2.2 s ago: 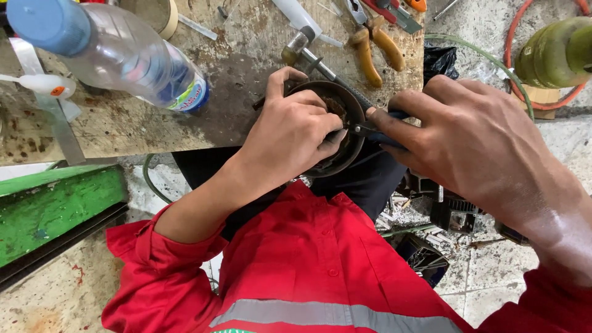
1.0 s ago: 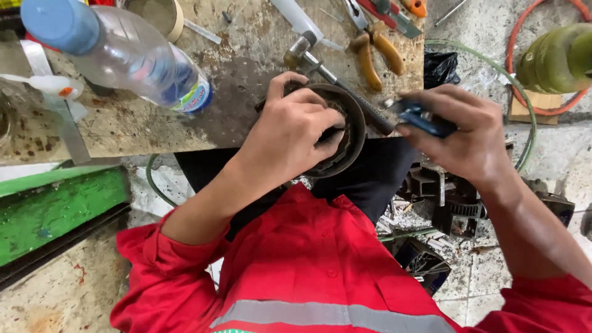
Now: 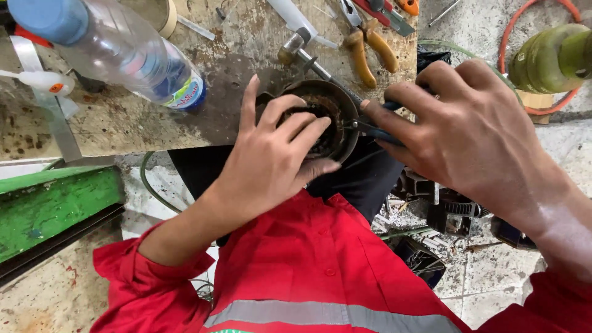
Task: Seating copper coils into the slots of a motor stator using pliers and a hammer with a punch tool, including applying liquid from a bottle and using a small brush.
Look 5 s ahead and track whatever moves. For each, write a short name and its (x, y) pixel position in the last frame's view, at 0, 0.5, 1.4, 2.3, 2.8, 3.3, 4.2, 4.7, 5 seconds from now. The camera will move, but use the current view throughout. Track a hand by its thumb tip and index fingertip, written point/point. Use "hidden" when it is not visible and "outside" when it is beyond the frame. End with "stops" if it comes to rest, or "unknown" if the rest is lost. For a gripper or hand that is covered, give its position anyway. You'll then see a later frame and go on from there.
blue-handled cutting pliers: (381, 128) (376, 127) (382, 135) (401, 103) (392, 120) (384, 140) (395, 121) (404, 95) (381, 105)
left hand: (337, 161)/(327, 118) (345, 166)/(329, 130) (344, 159)/(324, 136) (339, 125)/(337, 107) (341, 104)/(340, 96) (346, 117)/(346, 107) (340, 100)/(345, 99) (350, 127)/(346, 104) (350, 103)/(343, 98)
right hand: (376, 139)/(368, 101) (383, 134)/(373, 107) (374, 142)/(381, 114) (387, 106)/(407, 75) (383, 131)/(397, 99) (369, 151)/(398, 120) (390, 130)/(377, 115) (412, 105)/(388, 90) (373, 114)/(382, 78)

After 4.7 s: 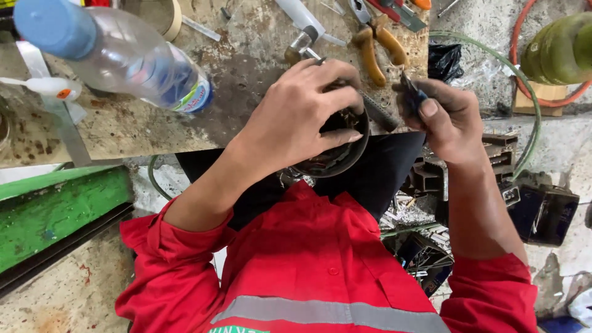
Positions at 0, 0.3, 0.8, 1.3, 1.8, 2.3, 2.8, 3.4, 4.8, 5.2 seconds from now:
round motor stator with copper coils: (324, 130) (325, 131) (323, 131) (324, 130) (323, 129) (324, 131) (321, 127) (320, 112) (308, 114) (297, 115)
blue-handled cutting pliers: (413, 95) (389, 104) (386, 114) (390, 113) (388, 110) (386, 109) (412, 97) (375, 100) (340, 108) (338, 132)
left hand: (358, 129)/(354, 106) (358, 104)/(351, 99) (348, 106)/(336, 95) (341, 110)/(344, 101) (341, 109)/(345, 105) (355, 113)/(345, 101) (339, 185)/(278, 105) (350, 183)/(271, 108) (299, 169)/(281, 132) (299, 143)/(284, 131)
right hand: (422, 106)/(397, 90) (381, 113)/(390, 77) (377, 127)/(389, 85) (379, 127)/(391, 86) (377, 124)/(390, 82) (377, 122)/(389, 82) (393, 107)/(414, 63) (361, 111)/(359, 72) (341, 131)/(326, 102) (323, 142)/(332, 108)

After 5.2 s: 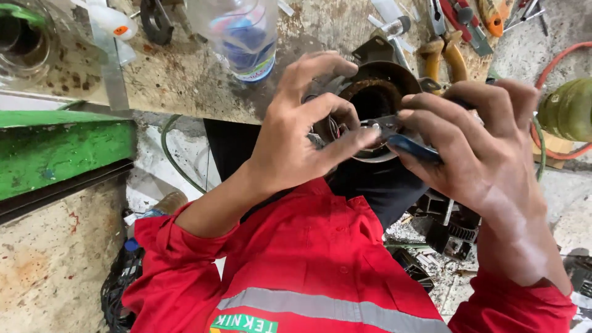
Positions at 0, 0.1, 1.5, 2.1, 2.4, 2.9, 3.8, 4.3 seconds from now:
blue-handled cutting pliers: (405, 137) (405, 140) hidden (371, 132) (373, 132) (374, 138) (376, 138) (381, 137)
left hand: (371, 139)/(352, 124) (368, 129)/(350, 123) (334, 153)/(324, 99) (332, 137)/(332, 121) (336, 143)/(334, 121) (339, 141)/(334, 121) (371, 162)/(334, 119) (371, 158)/(337, 121)
right hand: (384, 144)/(407, 112) (385, 144)/(405, 115) (362, 115)/(378, 136) (384, 122)/(371, 113) (376, 140)/(373, 113) (374, 143)/(377, 126) (364, 142)/(391, 118) (369, 143)/(390, 115)

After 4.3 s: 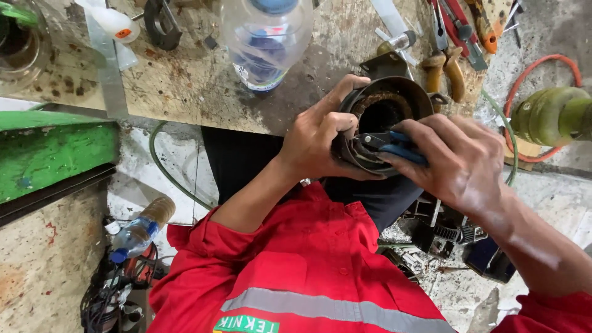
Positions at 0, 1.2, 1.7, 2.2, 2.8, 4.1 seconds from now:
blue-handled cutting pliers: (393, 145) hidden (415, 152) (388, 146) (503, 100) (389, 143)
left hand: (382, 166)/(350, 130) (381, 168)/(348, 127) (373, 172)/(359, 128) (371, 177)/(352, 127) (364, 180)/(362, 135) (358, 165)/(355, 111)
right hand: (381, 152)/(402, 124) (463, 139)/(491, 123) (390, 162)/(417, 116) (373, 142)/(384, 101) (481, 98)/(503, 76) (382, 136)/(386, 111)

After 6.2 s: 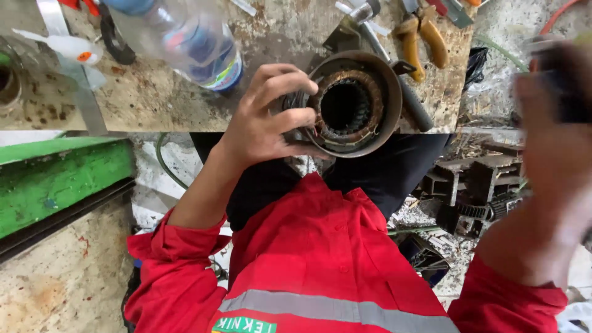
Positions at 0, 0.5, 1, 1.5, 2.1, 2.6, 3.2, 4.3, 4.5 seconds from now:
blue-handled cutting pliers: (560, 81) (429, 68) (424, 72) stops
yellow-handled long-nose pliers: (418, 25) (418, 25) (418, 25) (418, 25) (418, 25) (420, 27) (469, 6) (379, 129) (365, 130)
left hand: (329, 161)/(314, 120) (327, 157)/(313, 118) (320, 155)/(305, 105) (324, 157)/(299, 95) (345, 168)/(317, 105) (337, 159)/(321, 115) (337, 160)/(320, 118) (342, 162)/(315, 107) (339, 159)/(311, 104)
right hand: (493, 79)/(520, 51) (422, 64)/(442, 36) (321, 120)/(329, 126) (326, 116)/(333, 116) (416, 71)/(416, 63) (423, 40)/(446, 21) (472, 15)/(473, 11) (373, 148)/(422, 125) (358, 136)/(410, 127)

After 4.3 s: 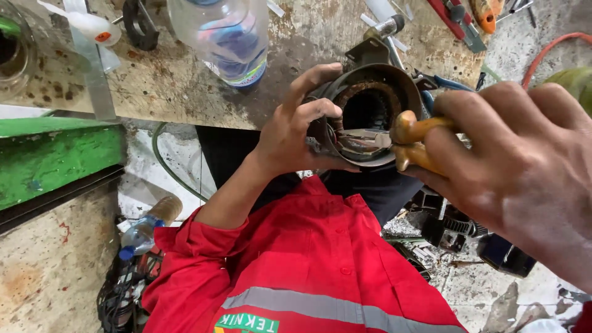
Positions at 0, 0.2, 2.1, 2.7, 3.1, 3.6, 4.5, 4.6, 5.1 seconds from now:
round motor stator with copper coils: (367, 115) (367, 115) (376, 111) (375, 109) (374, 109) (373, 107) (363, 86) (362, 89) (383, 103)
yellow-handled long-nose pliers: (407, 141) (397, 140) (483, 156) (406, 125) (401, 139) (419, 136) (414, 173) (444, 157) (428, 136)
left hand: (356, 168)/(339, 112) (354, 165)/(336, 109) (380, 159)/(355, 77) (379, 160)/(357, 77) (379, 158)/(352, 90) (377, 159)/(353, 83) (354, 124)/(309, 53) (350, 128)/(315, 62) (353, 85)/(347, 69)
right hand: (394, 158)/(445, 140) (383, 145)/(435, 141) (462, 171)/(494, 149) (401, 155)/(421, 117) (394, 162)/(422, 136) (419, 163)/(440, 135) (429, 184)/(404, 178) (451, 163)/(428, 153) (417, 157)/(442, 146)

